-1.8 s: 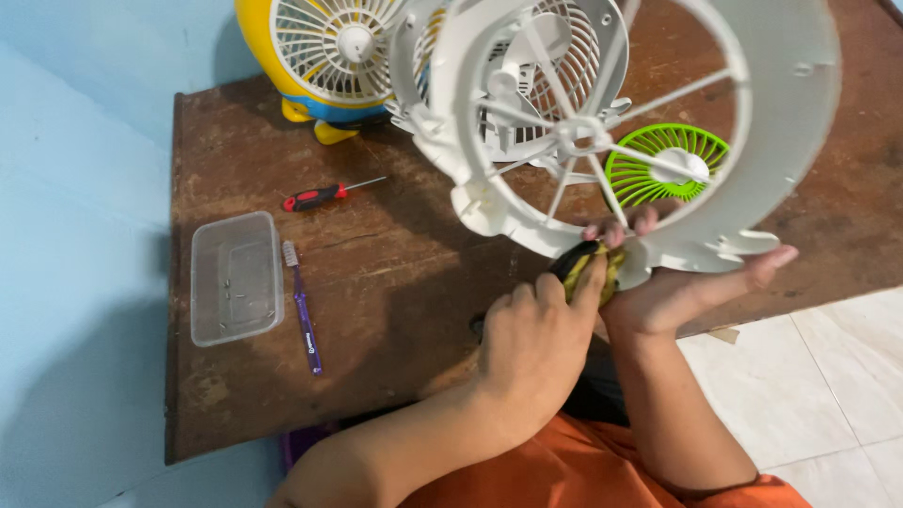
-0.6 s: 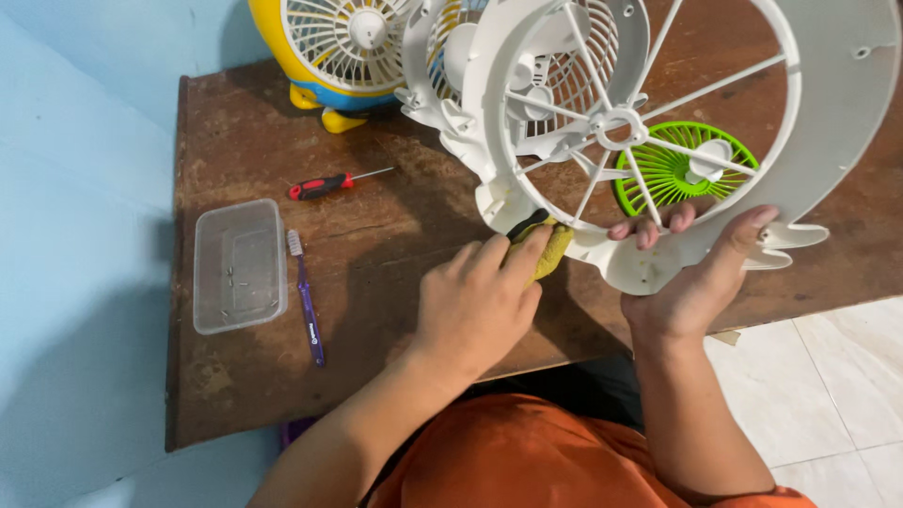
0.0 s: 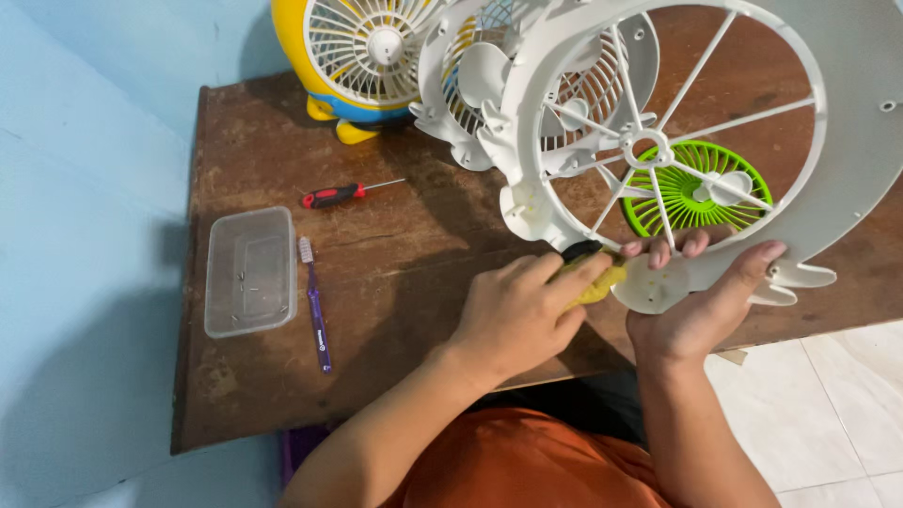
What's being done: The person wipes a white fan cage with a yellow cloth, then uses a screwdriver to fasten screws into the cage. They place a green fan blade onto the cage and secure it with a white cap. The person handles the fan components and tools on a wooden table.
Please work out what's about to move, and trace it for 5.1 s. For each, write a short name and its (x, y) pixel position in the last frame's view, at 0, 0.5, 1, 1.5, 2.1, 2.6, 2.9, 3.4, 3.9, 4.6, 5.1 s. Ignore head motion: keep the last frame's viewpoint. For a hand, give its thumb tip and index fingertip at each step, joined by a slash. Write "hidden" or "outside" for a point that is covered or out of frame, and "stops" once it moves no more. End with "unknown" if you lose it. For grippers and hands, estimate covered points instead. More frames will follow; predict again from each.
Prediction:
white spoked fan cage with duck face: (646, 148) (643, 153) (659, 151) (641, 153) (638, 164) (611, 172) (576, 193) (568, 198) (542, 217) (538, 223) (550, 212)
yellow cloth with black trim: (593, 274) (530, 245) (528, 275) (485, 180) (494, 196) (459, 179) (429, 150) (446, 168) (418, 184) (410, 191) (421, 197)
left hand: (581, 307)/(608, 255) (540, 269)/(521, 230) (532, 268)/(517, 251) (474, 194)/(470, 156) (498, 227)/(509, 202) (454, 164)/(442, 145) (446, 122)/(411, 96) (436, 145)/(429, 109) (430, 150)/(431, 143) (423, 160)/(415, 161) (442, 186)/(428, 157)
right hand: (787, 253)/(715, 237) (799, 266)/(713, 243) (799, 242)/(728, 229) (793, 245)/(705, 248) (791, 251)/(714, 245) (756, 241)/(687, 247) (730, 248)/(664, 254) (716, 247)/(661, 252) (684, 258)/(636, 284) (678, 258)/(638, 264) (690, 251)/(648, 259)

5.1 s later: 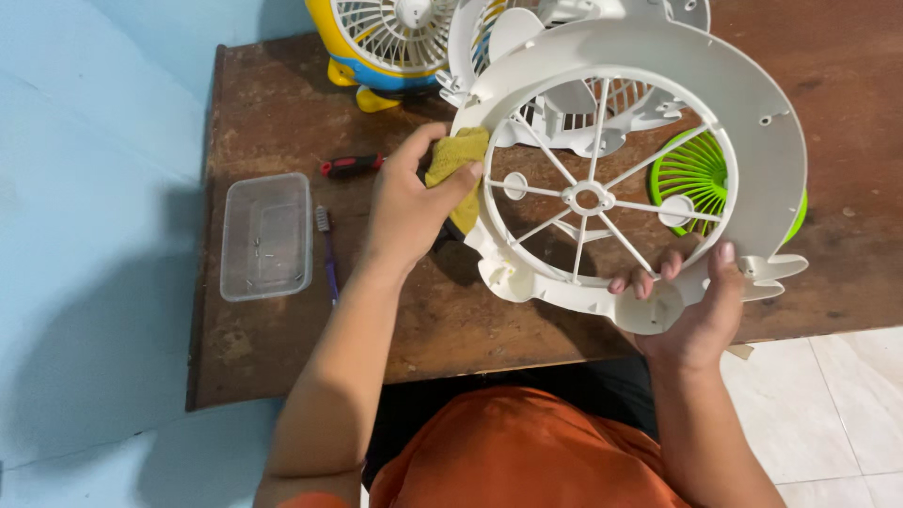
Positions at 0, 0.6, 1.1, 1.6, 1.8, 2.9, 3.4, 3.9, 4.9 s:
white spoked fan cage with duck face: (587, 199) (597, 188) (576, 195) (585, 196) (585, 206) (572, 146) (609, 148) (681, 144) (610, 164)
yellow cloth with black trim: (457, 174) (471, 170) (457, 190) (485, 235) (458, 221) (530, 272) (529, 289) (568, 320) (662, 274)
left hand: (481, 164)/(468, 132) (481, 186)/(435, 141) (463, 208)/(456, 171) (483, 251)/(489, 229) (459, 207)/(455, 188) (514, 241)/(507, 214) (520, 249)/(526, 235) (564, 295)/(567, 271) (651, 298)/(671, 271)
right hand: (733, 249)/(686, 255) (732, 250)/(685, 257) (714, 256)/(687, 255) (711, 256)/(687, 257) (713, 243)/(678, 259) (716, 268)/(645, 212) (810, 244)/(698, 214) (805, 256)/(734, 222) (832, 259)/(708, 212)

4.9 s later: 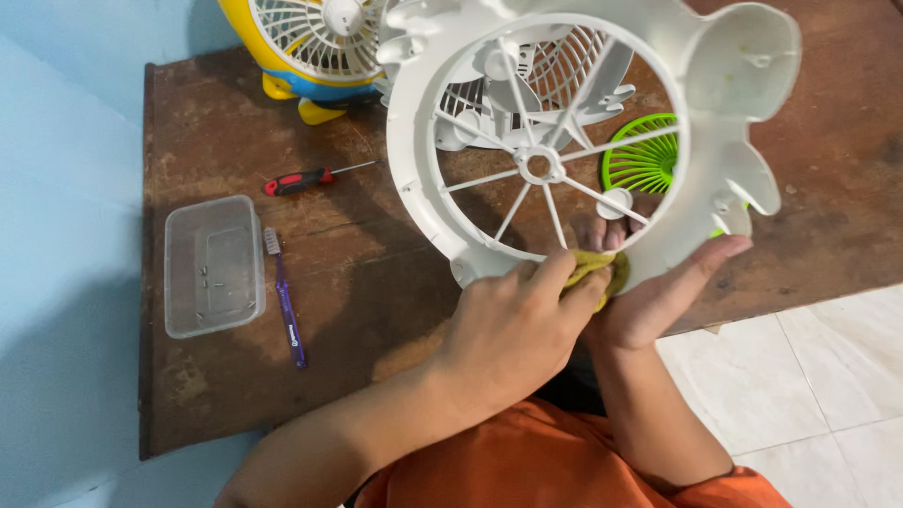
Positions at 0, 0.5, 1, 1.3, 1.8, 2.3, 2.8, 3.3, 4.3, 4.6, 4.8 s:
white spoked fan cage with duck face: (539, 165) (555, 156) (574, 147) (561, 151) (570, 164) (575, 162) (575, 165) (571, 156) (579, 157) (575, 161) (568, 157)
yellow cloth with black trim: (595, 274) (563, 281) (550, 268) (569, 273) (572, 279) (543, 276) (539, 278) (537, 272) (568, 270) (514, 254) (553, 269)
left hand: (588, 299)/(604, 269) (557, 316)/(571, 279) (534, 302)/(551, 264) (550, 320)/(577, 277) (558, 319)/(586, 291) (529, 316)/(559, 279) (533, 321)/(556, 281) (544, 294)/(541, 295) (561, 315)/(579, 272) (514, 292)/(530, 261) (545, 313)/(569, 275)
right hand: (752, 245)/(638, 206) (762, 244)/(649, 215) (776, 231)/(679, 179) (759, 245)/(680, 175) (765, 254)/(689, 187) (771, 244)/(695, 177) (765, 233)/(689, 176) (739, 229)/(666, 186) (679, 240)/(636, 243) (680, 236)/(641, 244) (660, 237)/(626, 246)

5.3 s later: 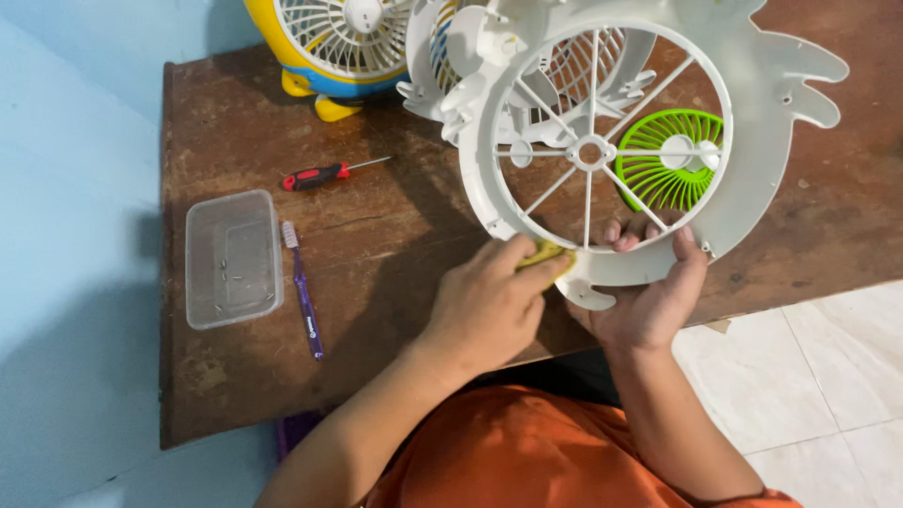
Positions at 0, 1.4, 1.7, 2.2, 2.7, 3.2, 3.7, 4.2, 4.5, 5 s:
white spoked fan cage with duck face: (590, 152) (658, 173) (690, 184) (702, 181) (682, 182) (661, 179) (657, 180) (671, 176) (658, 183) (637, 188)
yellow cloth with black trim: (546, 255) (620, 294) (662, 304) (680, 313) (628, 303) (600, 283) (593, 273) (571, 259) (560, 256) (542, 256)
left hand: (539, 295)/(568, 260) (624, 308)/(625, 302) (659, 334)/(689, 306) (668, 356)/(701, 312) (610, 338)/(648, 301) (594, 320)/(619, 279) (582, 308)/(608, 281) (560, 295)/(593, 264) (547, 292)/(588, 273) (538, 292)/(565, 264)
right hand: (688, 229)/(662, 238) (782, 344)/(717, 245) (811, 342)/(743, 267) (814, 315)/(747, 276) (818, 314)/(762, 261) (795, 298)/(742, 265) (800, 292)/(747, 266) (822, 277)/(760, 253) (811, 272)/(750, 248) (794, 256)/(734, 236)

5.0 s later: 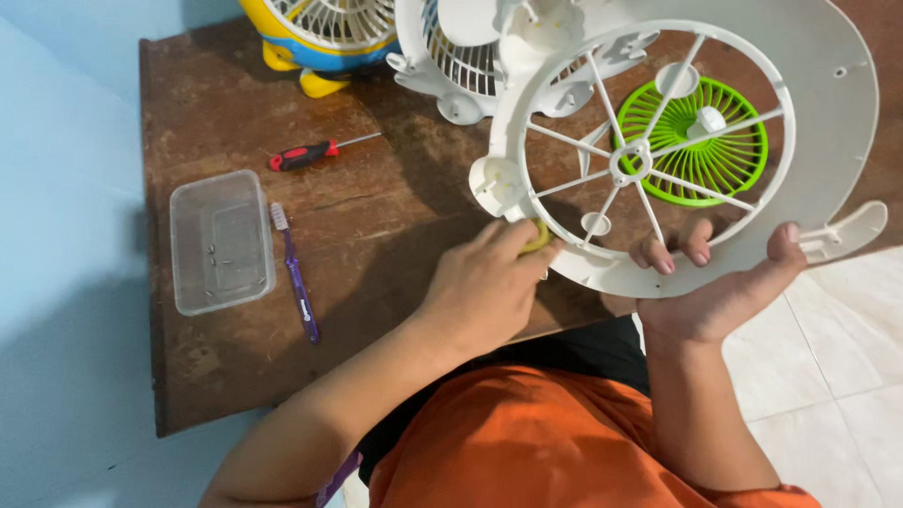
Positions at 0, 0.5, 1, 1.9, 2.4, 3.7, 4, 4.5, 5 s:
white spoked fan cage with duck face: (631, 162) (642, 156) (607, 172) (571, 190) (563, 196) (502, 205) (467, 220) (525, 281) (502, 260)
yellow cloth with black trim: (535, 237) (497, 198) (452, 149) (443, 172) (337, 172) (375, 145) (375, 145) (375, 145) (295, 118)
red and black screwdriver: (316, 151) (316, 151) (316, 151) (316, 151) (316, 151) (316, 151) (316, 151) (316, 151) (261, 170)
left hand: (532, 275)/(559, 244) (485, 225)/(496, 177) (460, 146)/(446, 108) (472, 171)/(445, 143) (371, 160)/(334, 131) (441, 305)/(406, 244) (322, 230)/(344, 180) (431, 112)/(494, 145) (364, 145)/(354, 129)
right hand: (794, 226)/(732, 209) (791, 235)/(732, 213) (772, 226)/(712, 214) (732, 231)/(691, 208) (704, 261)/(668, 223) (467, 355)/(461, 257) (522, 293)/(549, 213) (601, 232)/(597, 163) (582, 228)/(585, 173)

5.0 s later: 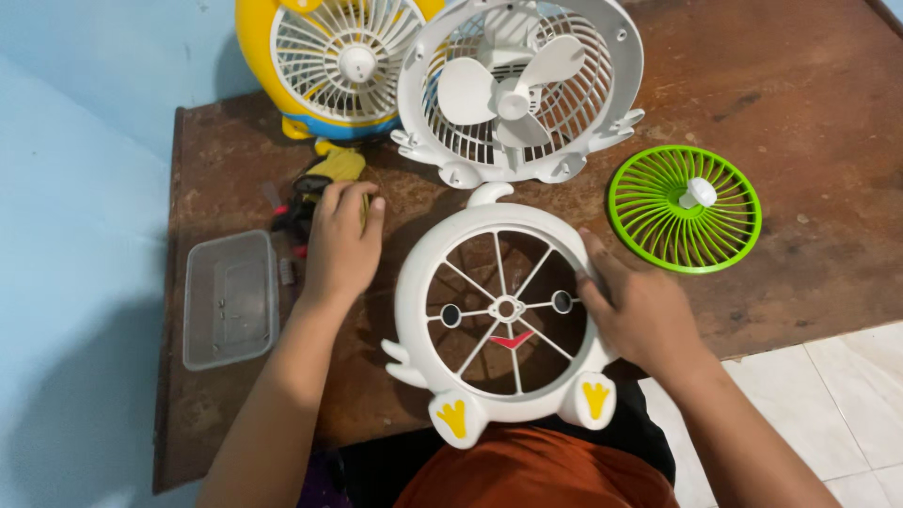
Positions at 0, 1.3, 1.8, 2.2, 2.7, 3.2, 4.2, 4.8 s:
red and black screwdriver: (286, 219) (275, 239) stops
round white cap: (701, 190) (721, 174) (509, 249) (559, 201) (571, 196) (559, 202) (568, 214) (568, 214)
small white threaded pin: (689, 200) (695, 185) (492, 262) (481, 264) (506, 282) (501, 291) (483, 286) (467, 288)
left hand: (381, 200)/(373, 184) (489, 281)/(485, 240) (500, 277)/(494, 233) (488, 279)/(485, 246) (493, 292)/(512, 276) (484, 296)/(511, 284) (479, 294)/(472, 285) (369, 315)/(359, 311)
right hand: (582, 282)/(585, 231) (711, 181)/(719, 158) (499, 273)/(497, 242) (550, 212)/(546, 192) (573, 213)/(555, 182) (569, 217)/(542, 188) (493, 302)/(487, 276) (485, 316)/(458, 264)

